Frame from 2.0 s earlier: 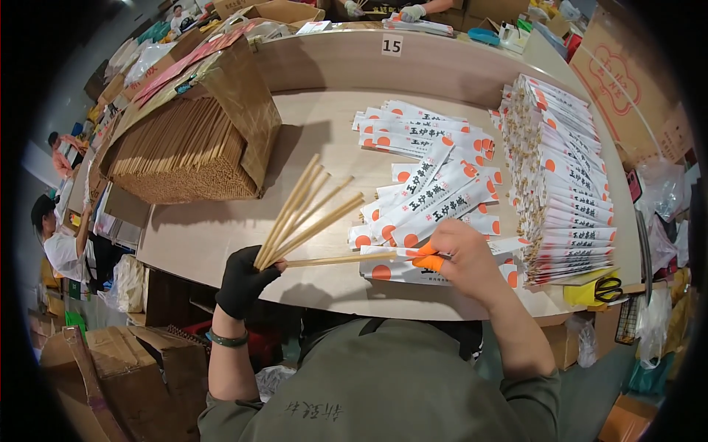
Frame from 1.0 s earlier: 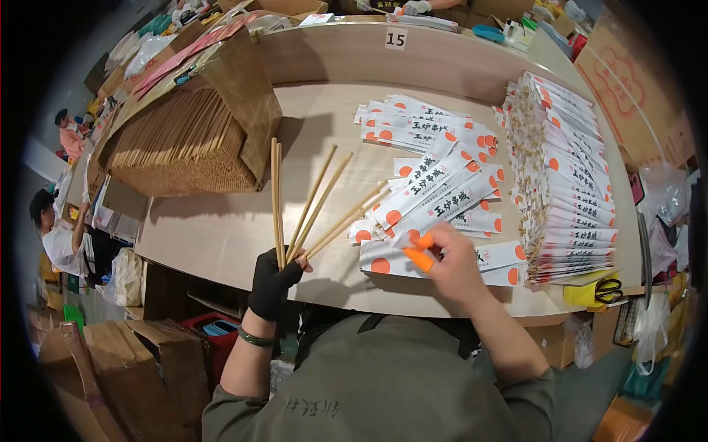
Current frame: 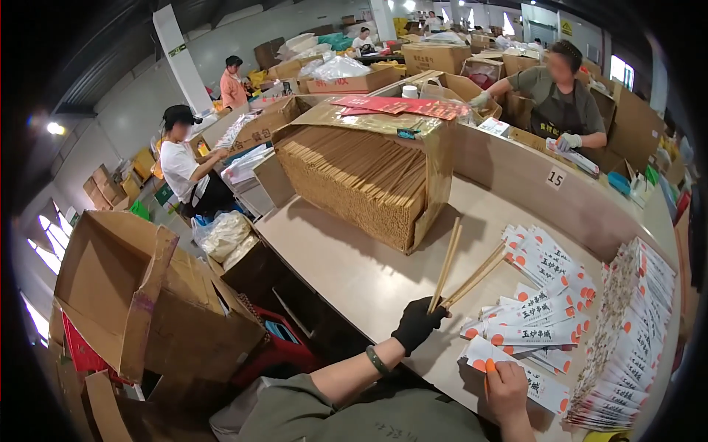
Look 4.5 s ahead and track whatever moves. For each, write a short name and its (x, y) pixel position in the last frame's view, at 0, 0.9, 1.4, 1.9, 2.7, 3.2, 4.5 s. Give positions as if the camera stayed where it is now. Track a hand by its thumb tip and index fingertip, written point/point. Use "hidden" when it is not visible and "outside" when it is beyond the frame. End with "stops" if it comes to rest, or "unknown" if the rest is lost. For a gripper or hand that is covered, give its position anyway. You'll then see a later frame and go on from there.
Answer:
small bunch of bamboo chopsticks: (459, 276) (452, 305) (470, 274) (457, 298) (449, 320) (458, 319) hidden
white and orange paper sleeve: (518, 376) (537, 350) (533, 341) (552, 299) (552, 299) (552, 299) hidden
white and orange paper sleeve: hidden hidden hidden (517, 376) (542, 360) (542, 347) hidden
left hand: (447, 307)/(448, 307) (424, 319)/(427, 316) (458, 297)/(456, 300) (429, 302)/(427, 299) (410, 324)/(410, 325) (425, 313)/(428, 311) (367, 184)/(357, 173)
right hand: (486, 377)/(490, 364) (513, 351)/(516, 343) (506, 333)/(504, 328) (482, 377)/(486, 363) (514, 348)/(523, 350) (501, 348)/(506, 342) unknown

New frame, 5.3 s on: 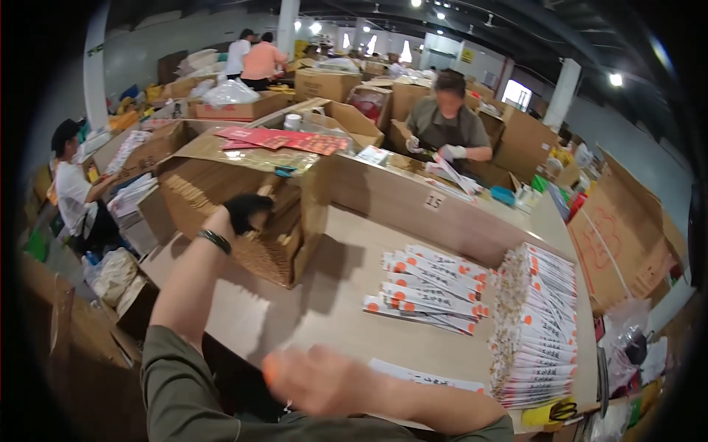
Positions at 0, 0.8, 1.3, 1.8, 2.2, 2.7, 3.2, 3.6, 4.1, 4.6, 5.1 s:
large bunch of bamboo chopsticks: hidden (331, 333) (310, 302) (305, 302) (297, 313) (317, 299) (315, 289) (310, 307) (300, 312) (319, 283) (315, 295)
white and orange paper sleeve: hidden (422, 381) (422, 381) (422, 385) (434, 379) (424, 377) (422, 342) stops
white and orange paper sleeve: hidden hidden hidden hidden hidden hidden (427, 379) (427, 383) (443, 379) (433, 368) hidden
left hand: (254, 212)/(253, 213) (340, 370)/(335, 363) (323, 353)/(325, 347) (312, 355)/(311, 354) (299, 354)/(291, 350) (354, 352)/(358, 346) (318, 340)/(311, 336) (305, 350)/(298, 349) (293, 357)/(285, 349) (346, 353)/(349, 348) (320, 345)/(319, 347)
right hand: (288, 390)/(277, 376) (312, 346)/(318, 328) (395, 389)/(398, 377) (389, 395)/(389, 387) (399, 372)/(407, 372) (379, 376)/(384, 367) (393, 391)/(391, 380) (390, 393)/(394, 389) (404, 376)/(413, 377) (374, 373)/(373, 361) (395, 395)/(399, 390)

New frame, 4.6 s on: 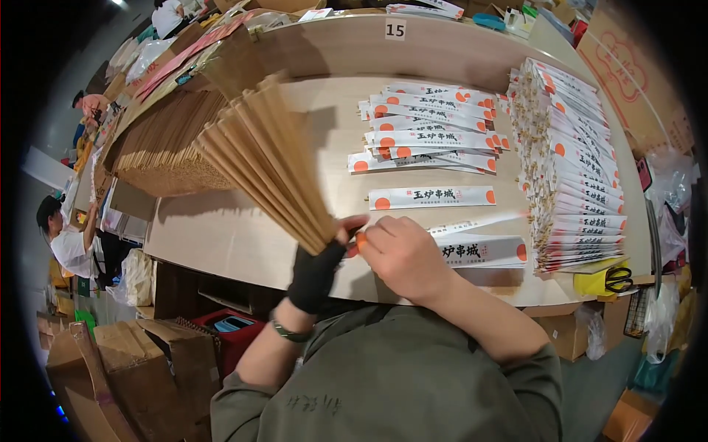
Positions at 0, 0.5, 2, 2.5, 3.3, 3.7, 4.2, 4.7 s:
large bunch of bamboo chopsticks: (274, 166) (288, 181) (291, 184) (293, 200) (304, 158) (288, 189) (307, 197) (315, 164)
white and orange paper sleeve: hidden hidden (455, 253) (470, 230) (441, 199) (441, 199) (441, 199) hidden
white and orange paper sleeve: hidden hidden hidden hidden (452, 248) (463, 249) (462, 226) (436, 199)
left hand: (335, 236)/(339, 228) (313, 234)/(315, 237) (302, 236)/(301, 236) (298, 251)/(292, 247) (318, 214)/(322, 215) (300, 239)/(296, 241) (303, 243)/(299, 239) (327, 218)/(327, 221)
right hand: (376, 252)/(369, 237) (414, 273)/(416, 267) (409, 263)/(417, 256) (424, 230)/(431, 224) (418, 269)/(411, 256) (415, 254)/(424, 248) (419, 239)/(420, 228) (413, 261)/(402, 233)

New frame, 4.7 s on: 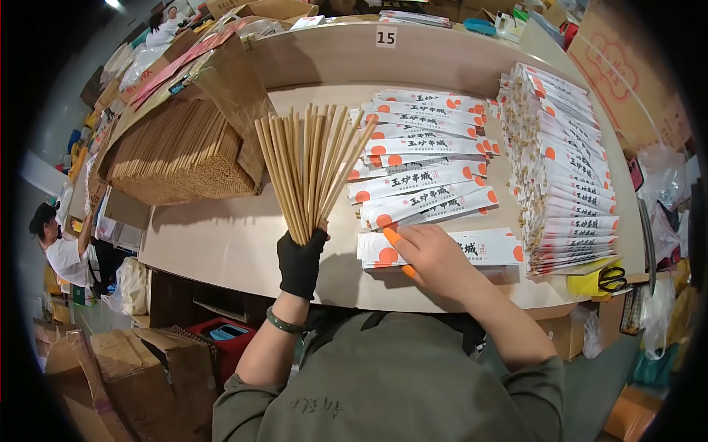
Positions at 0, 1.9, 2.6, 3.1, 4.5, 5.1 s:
large bunch of bamboo chopsticks: (309, 171) (271, 206) (285, 217) (290, 222) (344, 163) (345, 113)
white and orange paper sleeve: hidden (465, 242) (455, 259) (457, 248) hidden hidden
stack of white paper sleeves: hidden (430, 212) (430, 212) (430, 212) (430, 218) (430, 195)
left hand: (321, 226)/(321, 228) (296, 262)/(289, 258) (304, 270)/(297, 268) (296, 267)/(290, 264) (363, 209)/(358, 215) (367, 178)/(358, 189)
right hand: (407, 268)/(395, 240) (430, 244)/(441, 242) (408, 261)/(415, 257) (415, 261)/(423, 258) (433, 246)/(432, 213) (443, 223)/(426, 175)

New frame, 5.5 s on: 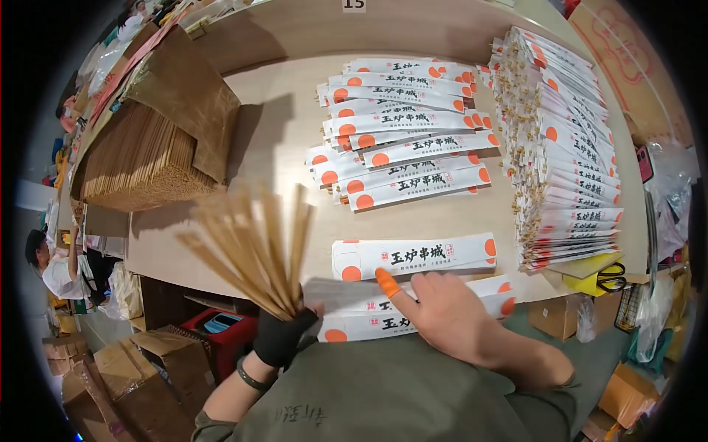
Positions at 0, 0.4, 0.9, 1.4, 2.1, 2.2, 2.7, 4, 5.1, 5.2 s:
large bunch of bamboo chopsticks: (260, 252) (320, 232) (303, 234) (313, 195) (312, 233) (294, 229) (272, 206) (242, 217) (257, 206) (251, 211)
stack of white paper sleeves: (407, 312) (403, 301) (401, 297) (394, 298) (407, 295) stops
white and orange paper sleeve: hidden hidden hidden hidden hidden hidden hidden (425, 234) (412, 210) (412, 210)
left hand: (315, 308)/(304, 307) (333, 302)/(331, 297) (329, 298)/(325, 292) (327, 266)/(321, 258) (336, 299)/(339, 278) (329, 288)/(335, 274) (283, 246)/(278, 244) (267, 271)/(266, 274) (278, 257)/(283, 258) (273, 260)/(277, 262)
right hand: (425, 310)/(392, 279) (416, 307)/(400, 284) (404, 310)/(395, 281) (404, 270)/(400, 229) (428, 302)/(417, 282) (420, 306)/(415, 287) (374, 270)/(362, 250) (371, 245)/(387, 245) (378, 270)/(381, 264) (375, 268)/(380, 261)

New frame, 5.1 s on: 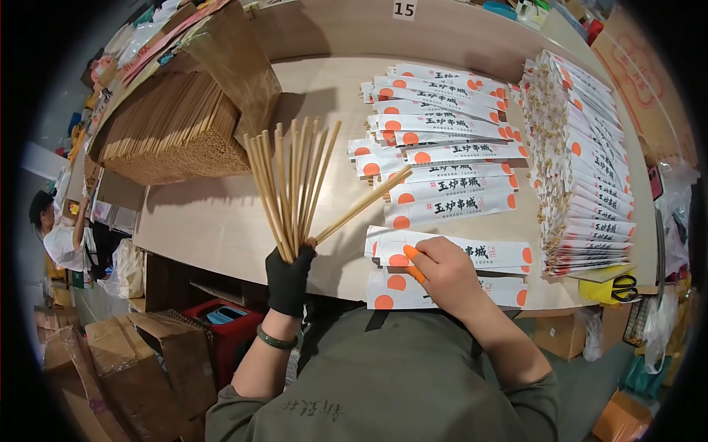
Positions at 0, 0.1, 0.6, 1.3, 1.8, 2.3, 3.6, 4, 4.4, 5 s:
large bunch of bamboo chopsticks: (292, 190) (284, 194) (278, 205) (337, 177) (324, 225) (327, 223) (291, 198) (295, 216) (303, 218) (301, 206)
white and orange paper sleeve: (454, 253) (453, 253) (469, 244) (450, 196) (450, 196) (450, 196) (450, 196) hidden hidden hidden
white and orange paper sleeve: hidden hidden hidden hidden (444, 247) (444, 247) (448, 247) (468, 236) (470, 240) (471, 242)
left hand: (308, 245)/(311, 247) (302, 247)/(304, 251) (288, 264)/(288, 262) (364, 240)/(364, 234) (350, 283)/(357, 275) (334, 284)/(335, 283) (305, 253)/(309, 256) (304, 270)/(302, 268) (292, 270)/(287, 261) (283, 259)/(281, 246)
right hand: (411, 265)/(416, 259) (409, 262)/(416, 256) (420, 248)/(427, 243) (417, 270)/(412, 224) (420, 313)/(419, 298) (392, 318)/(394, 296) (405, 256)/(410, 248) (422, 237)/(430, 236) (420, 250)/(434, 242) (418, 246)/(426, 240)

